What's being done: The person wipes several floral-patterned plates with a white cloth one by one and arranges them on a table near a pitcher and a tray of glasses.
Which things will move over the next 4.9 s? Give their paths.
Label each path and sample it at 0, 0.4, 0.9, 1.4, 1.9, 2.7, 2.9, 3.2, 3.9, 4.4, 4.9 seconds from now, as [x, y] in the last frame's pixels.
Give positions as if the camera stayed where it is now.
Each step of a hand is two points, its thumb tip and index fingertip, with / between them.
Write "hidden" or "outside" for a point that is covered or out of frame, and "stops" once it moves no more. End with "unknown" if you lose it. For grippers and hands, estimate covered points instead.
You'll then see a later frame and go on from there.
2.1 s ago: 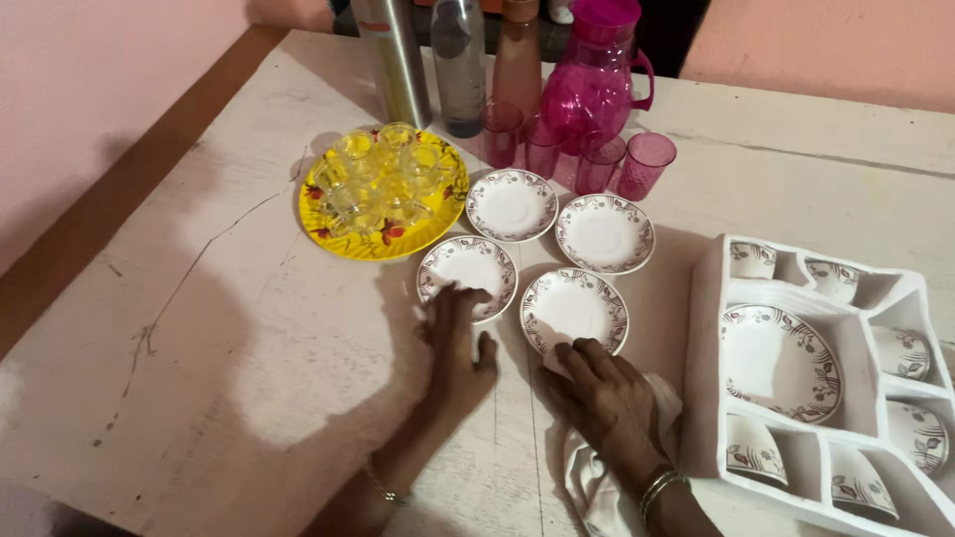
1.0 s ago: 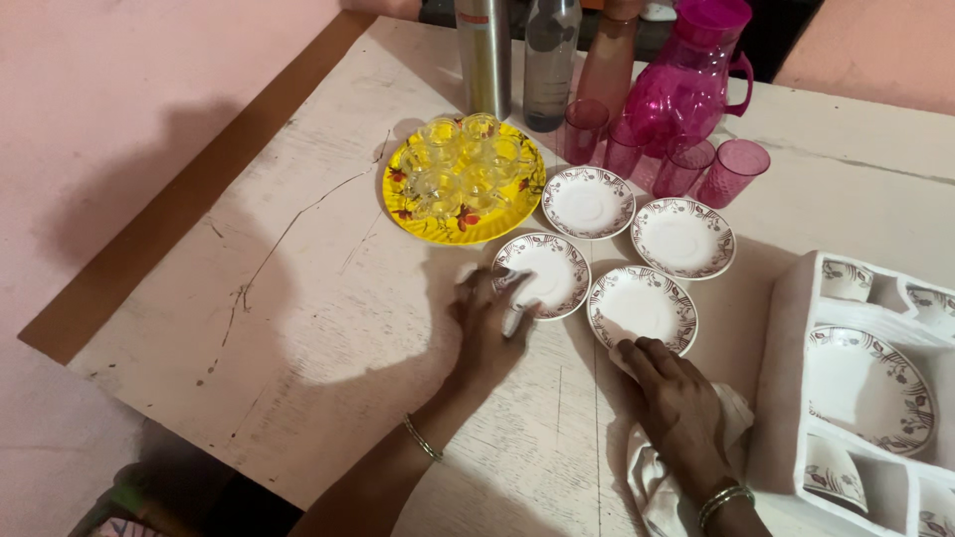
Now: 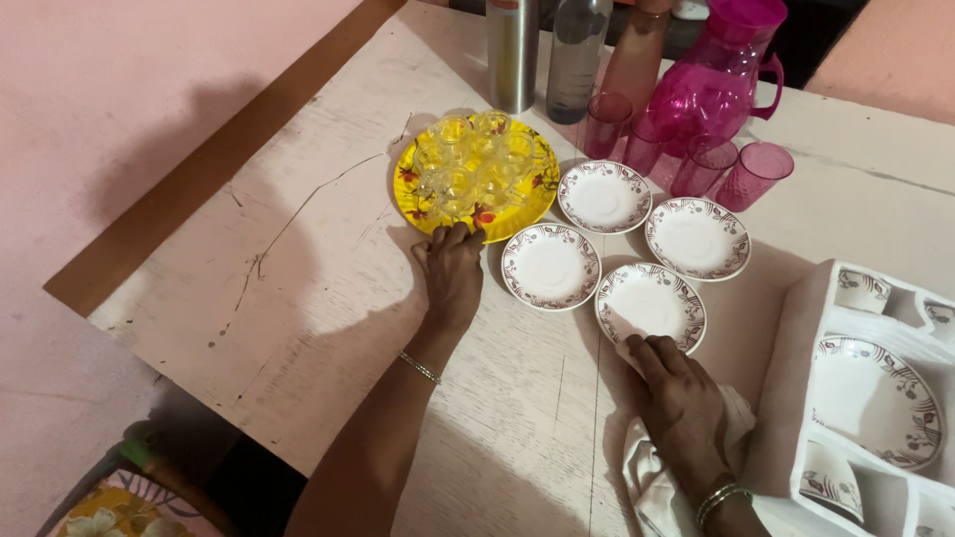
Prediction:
white cloth: [671, 462] [668, 459] [665, 457] [661, 413] [682, 396] [606, 362] stops
pink plastic tumbler: [604, 125] [604, 125] [604, 125] [604, 125] [604, 125] [597, 125] [573, 122] stops
pink plastic tumbler: [645, 143] [645, 143] [645, 143] [645, 143] [645, 143] [645, 143] [645, 143] [645, 143] [610, 127] stops
left hand: [472, 251]/[484, 235] [478, 252]/[482, 235] [481, 255]/[479, 238] [489, 265]/[480, 230] [479, 268]/[474, 228] stops
right hand: [633, 372]/[631, 343] [635, 368]/[635, 339] [639, 363]/[640, 335] [641, 371]/[625, 324] [600, 394]/[600, 368] [602, 130]/[601, 123] [580, 119]/[578, 119] [608, 110]/[603, 102] [607, 126]/[605, 119] [701, 68]/outside [705, 81]/outside

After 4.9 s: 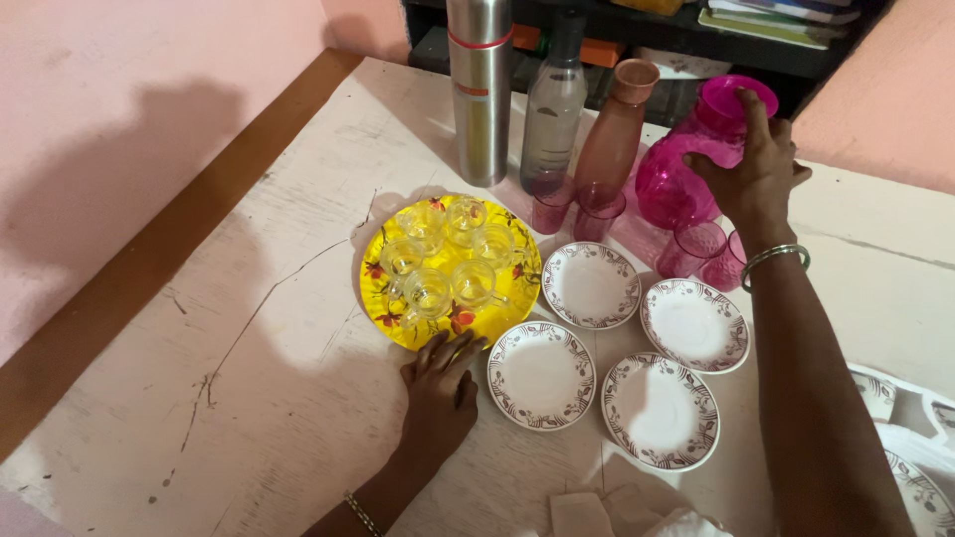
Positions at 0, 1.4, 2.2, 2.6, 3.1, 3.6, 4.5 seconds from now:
pink plastic tumbler: [730, 264] [733, 262] [694, 251] [705, 252] stops
right hand: [688, 170]/[745, 95] [725, 253]/[745, 241] [685, 262]/[693, 254] [731, 244]/[750, 233] [602, 400]/[607, 376] [565, 359]/[567, 313] [568, 342]/[578, 303]

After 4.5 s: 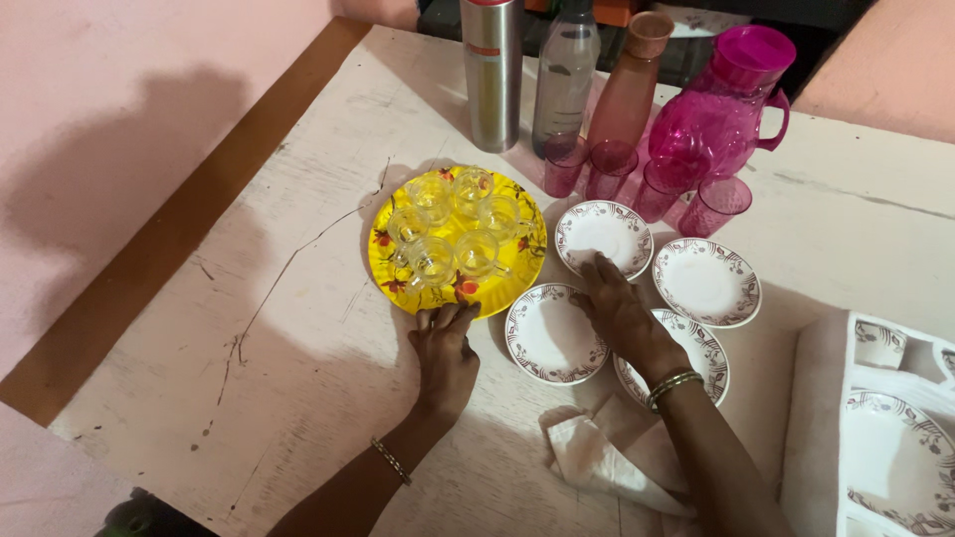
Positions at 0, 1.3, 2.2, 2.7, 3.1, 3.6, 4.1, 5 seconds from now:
white floral-rimmed saucer: [557, 333] [557, 333] [557, 333] [557, 333] [572, 329] [574, 333] [582, 343] [577, 352]
white cloth: [621, 455] [621, 455] [621, 455] [621, 455] [621, 455] [633, 482] [630, 494] [630, 494]
left hand: [459, 344]/[478, 309] [464, 339]/[481, 307] [500, 362]/[527, 338] [499, 365]/[531, 340] [497, 367]/[529, 331] [500, 357]/[515, 331] [526, 367]/[536, 343] [511, 370]/[532, 350]
right hand: [575, 300]/[586, 261] [663, 290]/[660, 273] [663, 312]/[653, 300] [665, 324]/[645, 314] [659, 342]/[646, 325] [619, 524]/[626, 455] [665, 431]/[657, 381] [659, 447]/[652, 395]

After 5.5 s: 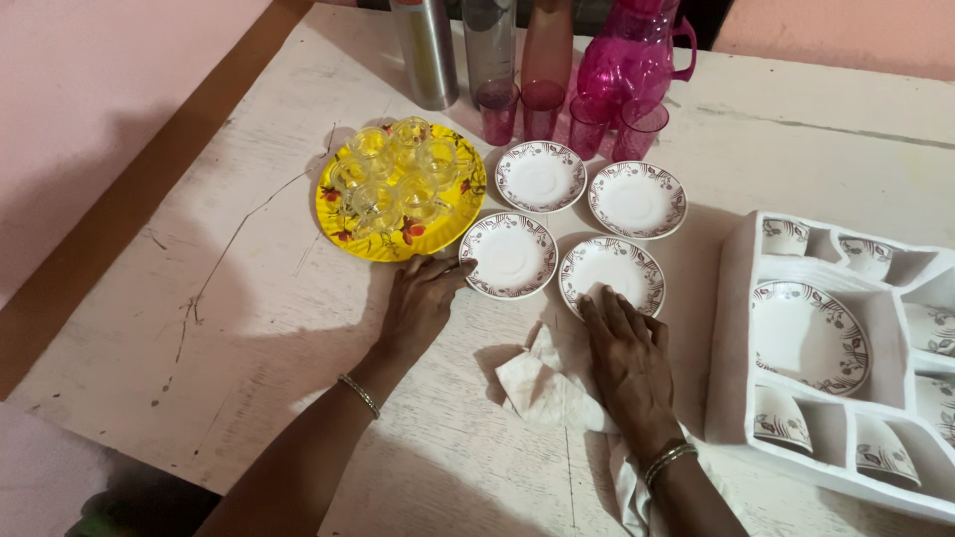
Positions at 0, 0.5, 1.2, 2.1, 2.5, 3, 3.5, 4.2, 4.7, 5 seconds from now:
white floral-rimmed saucer: [806, 337] [806, 337] [806, 337] [812, 336] [888, 318] [543, 279] [444, 326] [445, 339] stops
white cloth: [579, 395] [602, 418] [618, 435] [622, 442] [627, 436] [624, 430] [626, 412] [531, 381] [529, 366] [529, 398]
left hand: [451, 286]/[472, 268] [448, 286]/[456, 245] [811, 324]/[884, 319] [853, 287]/[869, 296] [926, 275]/[937, 280] [504, 258]/[510, 236] [391, 322]/[409, 317] [391, 324]/[412, 331] [381, 324]/[413, 327] [381, 325]/[411, 319]
right hand: [603, 348]/[586, 295] [519, 398]/[526, 372] [533, 390]/[532, 343] [537, 387]/[542, 364] [536, 366]/[543, 355] [537, 364]/[527, 342] [525, 377]/[537, 355] [425, 339]/[420, 307] [444, 327]/[436, 289] [431, 396]/[419, 363]

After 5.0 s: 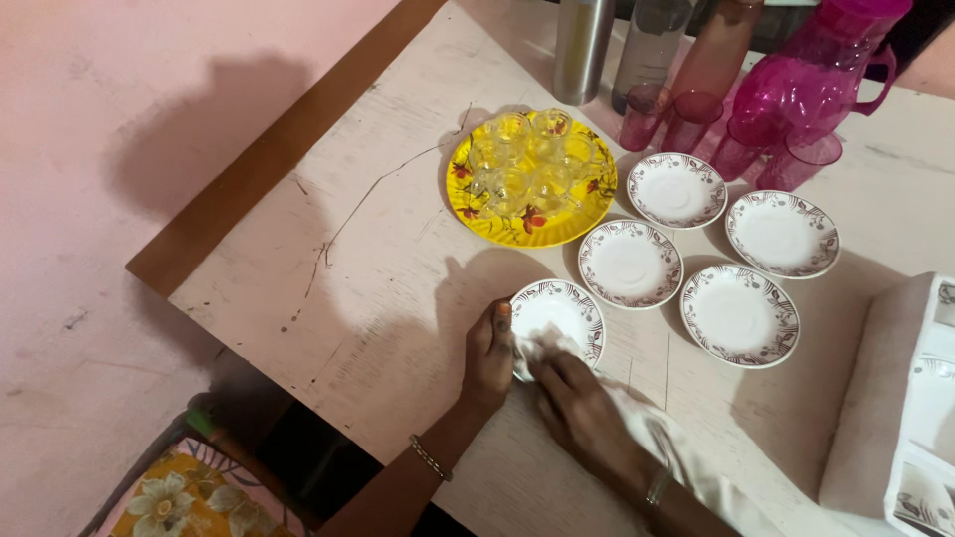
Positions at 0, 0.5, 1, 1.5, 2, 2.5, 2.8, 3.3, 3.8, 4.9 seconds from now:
white floral-rimmed saucer: [554, 331] [552, 329] [555, 341] [547, 332] [549, 337] [552, 341] [550, 340] [533, 300] [540, 306] [532, 300]
white cloth: [634, 413] [623, 407] [649, 387] [641, 383] [649, 392] [636, 415] [660, 403] [668, 444] [618, 396] [614, 422]
left hand: [501, 308]/[528, 308] [491, 304]/[523, 305] [506, 311]/[524, 328] [496, 300]/[521, 321] [491, 303]/[511, 330] [497, 299]/[510, 330] [482, 299]/[529, 303] [482, 298]/[507, 298] [482, 311]/[507, 297] [472, 297]/[492, 296]
right hand: [540, 388]/[535, 354] [523, 361]/[521, 322] [561, 336]/[559, 295] [567, 332]/[565, 289] [567, 393]/[560, 343] [532, 419]/[520, 365] [579, 410]/[557, 369] [582, 303]/[595, 280] [503, 351]/[497, 299] [535, 383]/[497, 337]

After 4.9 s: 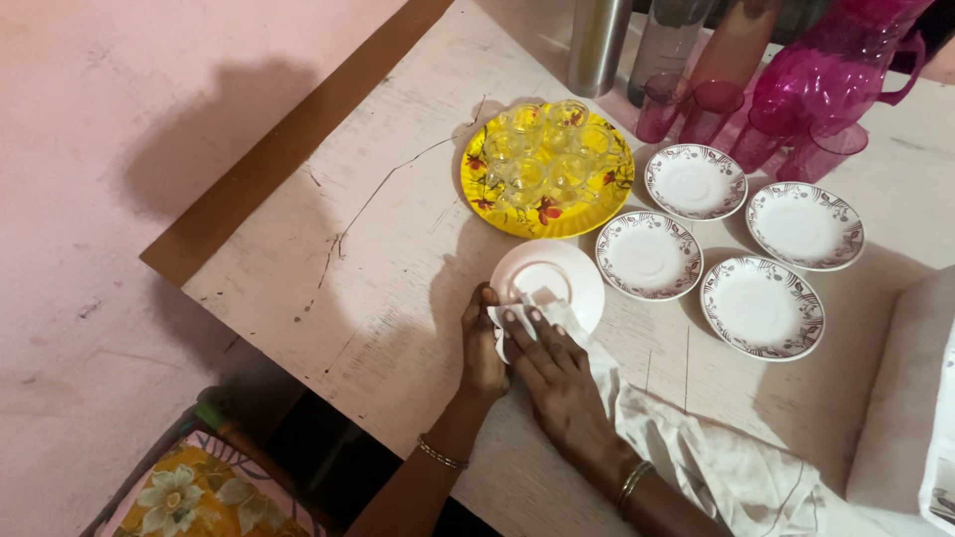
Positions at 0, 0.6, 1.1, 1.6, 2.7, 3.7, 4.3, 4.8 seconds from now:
white floral-rimmed saucer: [546, 292] [551, 302] [552, 310] [566, 307] [576, 340] [575, 329] [582, 327] [590, 321]
white cloth: [634, 410] [644, 434] [680, 454] stops
left hand: [487, 288]/[506, 288] [486, 293]/[516, 287] [504, 293]/[525, 275] [516, 299]/[518, 279] [534, 319]/[543, 290] [511, 271]/[512, 239] [511, 252]/[521, 232] [504, 264]/[513, 239]
right hand: [550, 375]/[512, 328] [639, 363]/[638, 346] [589, 356]/[584, 329] [583, 368]/[567, 340] [632, 448]/[594, 408] [604, 403]/[588, 364] [616, 396]/[591, 356] [622, 387]/[599, 349]

